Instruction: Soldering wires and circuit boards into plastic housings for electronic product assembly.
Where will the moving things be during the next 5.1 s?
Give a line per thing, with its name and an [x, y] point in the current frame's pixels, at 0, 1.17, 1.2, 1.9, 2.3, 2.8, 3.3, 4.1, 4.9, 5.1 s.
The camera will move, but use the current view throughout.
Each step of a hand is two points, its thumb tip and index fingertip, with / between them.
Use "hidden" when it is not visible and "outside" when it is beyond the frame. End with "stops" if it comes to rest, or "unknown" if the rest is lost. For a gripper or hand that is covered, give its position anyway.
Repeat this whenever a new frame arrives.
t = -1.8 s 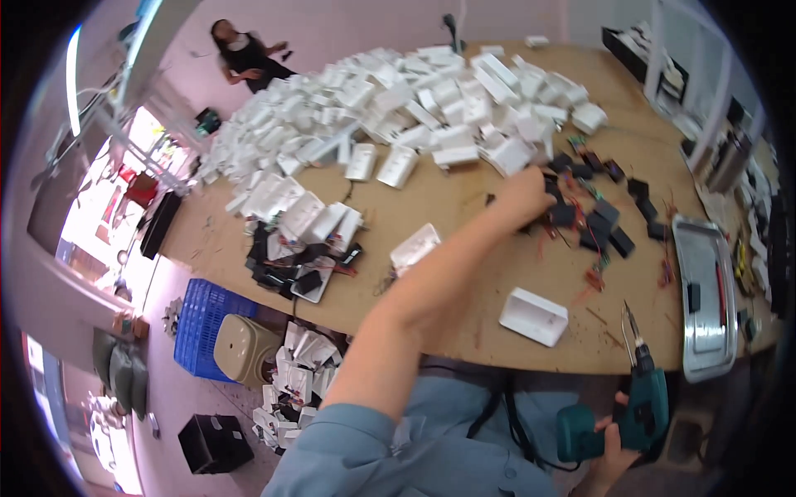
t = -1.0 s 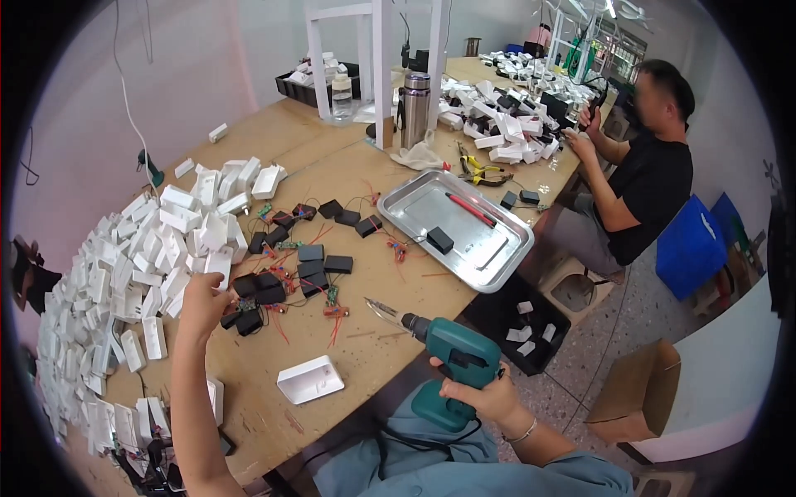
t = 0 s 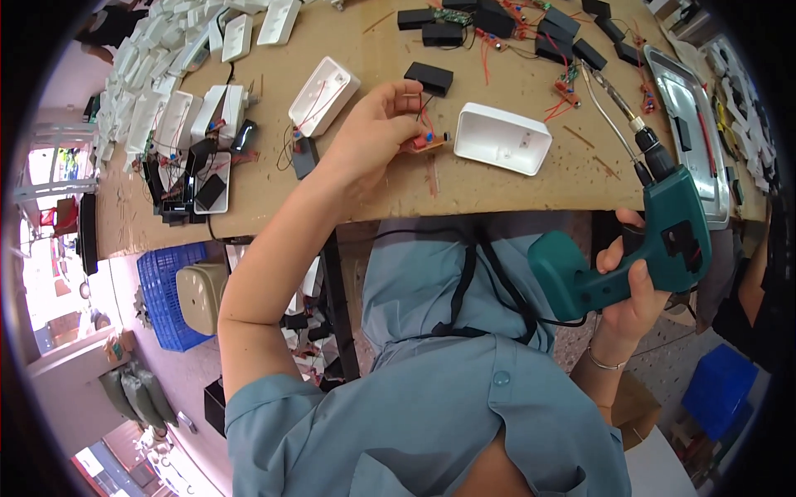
teal soldering gun: [663, 239] [519, 157] [515, 154] [490, 163] [487, 169] [473, 161] [498, 150] [487, 115] [597, 191] [600, 189]
wired circuit board with black battery: [429, 107] [421, 145] [423, 150] [418, 153] [405, 161] [389, 172] [399, 137] [372, 134] [482, 180] [480, 175]
left hand: [421, 125]/[420, 93] [413, 138]/[419, 113] [407, 138]/[416, 116] [403, 144]/[407, 123] [408, 159]/[407, 149] [386, 157]/[390, 159] [373, 135]/[371, 135] [338, 111]/[343, 96] [490, 172]/[493, 166] [504, 179]/[503, 171]
right hand: [643, 263]/[656, 203] [521, 189]/[489, 138] [510, 189]/[477, 140] [486, 196]/[461, 140] [475, 204]/[446, 152] [453, 205]/[435, 148] [487, 184]/[456, 131] [486, 133]/[451, 92] [609, 223]/[566, 154] [607, 220]/[568, 155]

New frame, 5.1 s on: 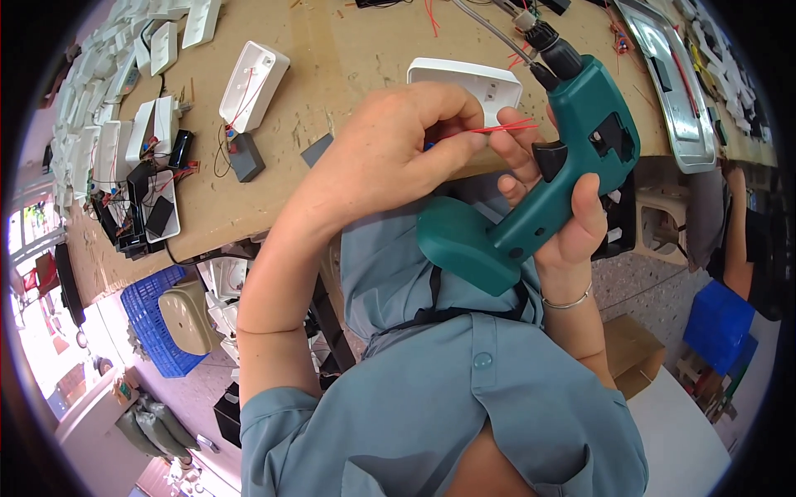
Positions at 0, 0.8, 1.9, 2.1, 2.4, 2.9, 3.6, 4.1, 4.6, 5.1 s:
teal soldering gun: [587, 139] [602, 148] [591, 127] [600, 129] [596, 127] [596, 129] [598, 132] [586, 126] [581, 127] [588, 130]
wired circuit board with black battery: [442, 139] [323, 165] [340, 168] [339, 167] [340, 166] [343, 164] [343, 161] [347, 156] [345, 152] [347, 147]
left hand: [471, 140]/[469, 130] [475, 119]/[477, 108] [481, 136]/[481, 131] [477, 132]/[475, 126] [482, 139]/[482, 134] [482, 139]/[484, 131] [484, 128]/[485, 124] [488, 137]/[493, 133] [483, 134]/[486, 137] [465, 107]/[472, 106]
right hand: [601, 175]/[543, 103] [602, 178]/[568, 108] [608, 161]/[550, 101] [616, 159]/[560, 101] [611, 165]/[551, 100] [618, 166]/[554, 98] [619, 168]/[555, 104] [602, 164]/[537, 101] [595, 168]/[534, 103] unknown

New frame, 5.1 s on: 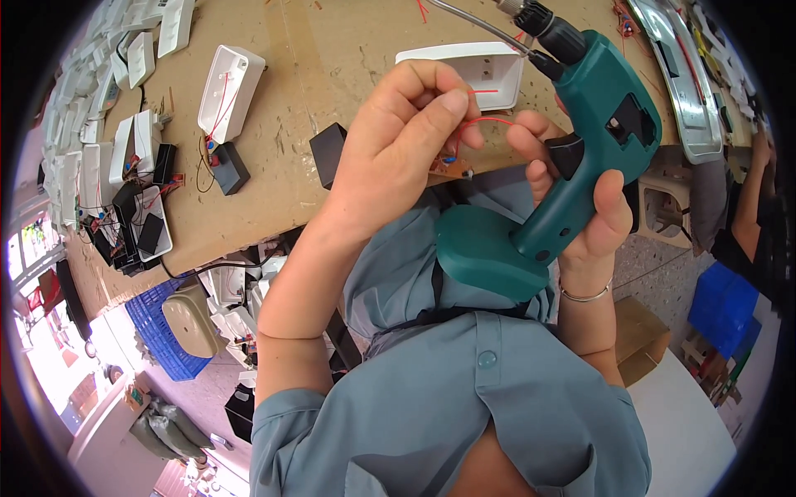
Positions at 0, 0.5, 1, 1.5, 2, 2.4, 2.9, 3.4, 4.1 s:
teal soldering gun: [598, 125] [604, 128] [636, 149] [629, 176] [616, 127] [638, 270] [578, 270] [573, 256] [571, 236]
white plastic housing: [463, 71] [463, 71] [463, 71] [463, 71] [463, 71] [472, 67] [481, 67] [478, 64] [475, 65]
wired circuit board with black battery: [331, 154] [337, 155] [326, 158] [312, 150] [323, 153] [323, 151] [330, 152] [324, 151] [323, 152]
left hand: [461, 102]/[469, 99] [492, 138]/[496, 122] [472, 125]/[474, 120] [444, 106]/[448, 97] [474, 123]/[476, 118] [464, 86]/[458, 79] [498, 78]/[484, 72] [489, 66]/[478, 61] [489, 69]/[475, 62]

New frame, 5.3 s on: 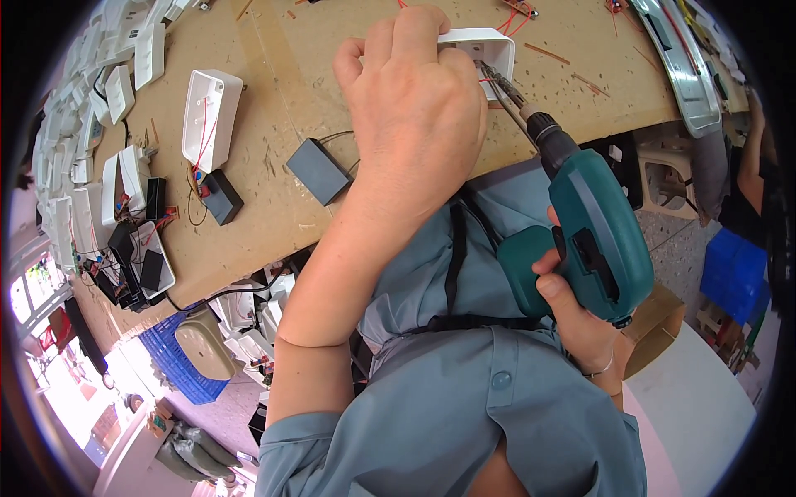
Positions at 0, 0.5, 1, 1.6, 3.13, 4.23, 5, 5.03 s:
teal soldering gun: [595, 226] [596, 230] [627, 273] [633, 273] [606, 239] [603, 216] stops
white plastic housing: [470, 60] [474, 59] [465, 63] [449, 61] [477, 62] stops
left hand: [488, 67]/[476, 58] [466, 73]/[455, 63] [453, 89]/[447, 67] [451, 116]/[462, 75] [466, 59]/[465, 56] [453, 60]/[453, 57] stops
right hand: [541, 284]/[560, 219] [540, 287]/[563, 222] [557, 320]/[587, 246] [572, 312]/[598, 239] [551, 288]/[567, 224] [551, 269]/[566, 227] [543, 266]/[567, 236] [543, 267]/[567, 237]

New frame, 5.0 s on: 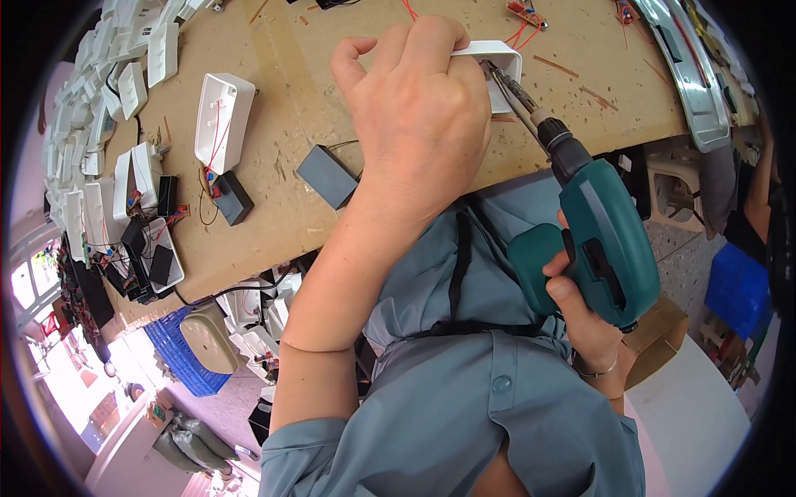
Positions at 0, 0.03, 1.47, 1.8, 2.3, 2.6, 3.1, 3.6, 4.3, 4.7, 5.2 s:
teal soldering gun: [603, 234] [604, 234] [596, 247] [617, 273] [651, 255] [659, 241] [659, 227] [662, 240] [658, 224] [663, 218] [672, 209]
white plastic housing: [484, 70] [484, 69] [483, 69] [486, 68] [499, 79] [442, 52] [33, 267] [74, 210] [64, 228] stops
wired circuit board with black battery: [327, 176] [327, 177] [328, 177] [330, 175] [339, 166] [312, 177] [103, 262] [119, 247] [98, 268] stops
left hand: [461, 72]/[460, 70] [461, 72]/[461, 69] [463, 74]/[460, 71] [464, 71]/[464, 68] [471, 94]/[460, 39] [442, 86]/[379, 14] [41, 267]/[39, 251] [76, 209]/[55, 229] [201, 123]/[189, 107] outside [175, 21]/[166, 8]
right hand: [542, 278]/[567, 249] [543, 278]/[567, 250] [536, 286]/[559, 258] [554, 315]/[579, 248] [609, 288]/[629, 225] [621, 270]/[641, 215] [623, 254]/[642, 198] [624, 269]/[650, 200] [625, 258]/[646, 185] [628, 248]/[646, 177] [639, 237]/[650, 172]

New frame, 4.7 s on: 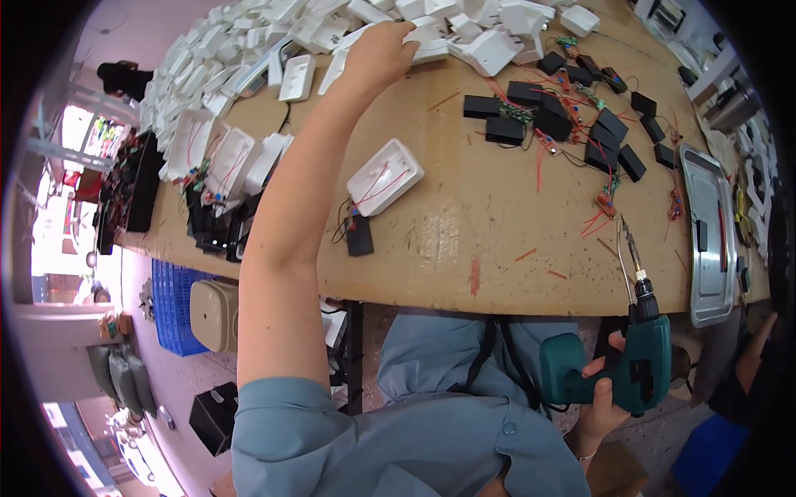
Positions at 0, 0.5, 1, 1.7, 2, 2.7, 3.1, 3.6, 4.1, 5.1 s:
teal soldering gun: [638, 363] [647, 358] [649, 377] [647, 384] [649, 383] [658, 383] [659, 376] [660, 374] [671, 373] [613, 265]
white plastic housing: [427, 52] [409, 44] [538, 233] [543, 245] stops
wired circuit board with black battery: [604, 204] [604, 204] [604, 204] [604, 204] [604, 204] [601, 174] [592, 174] [614, 190] [635, 125] [472, 239]
left hand: [414, 43]/[410, 27] [386, 68]/[379, 45] [501, 252]/[526, 249] [530, 253]/[556, 221] [541, 217]/[558, 193] [614, 161]/[605, 159] [606, 151]/[601, 156] [631, 180]/[626, 178] [659, 91]/[652, 90] [510, 281]/[515, 278]
right hand: [607, 376]/[637, 335] [616, 370]/[642, 332] [617, 392]/[649, 351] [614, 397]/[644, 359] [615, 395]/[643, 357] [631, 394]/[651, 360] [633, 388]/[654, 353] [637, 385]/[656, 354] [648, 381]/[667, 352] [615, 283]/[593, 241]

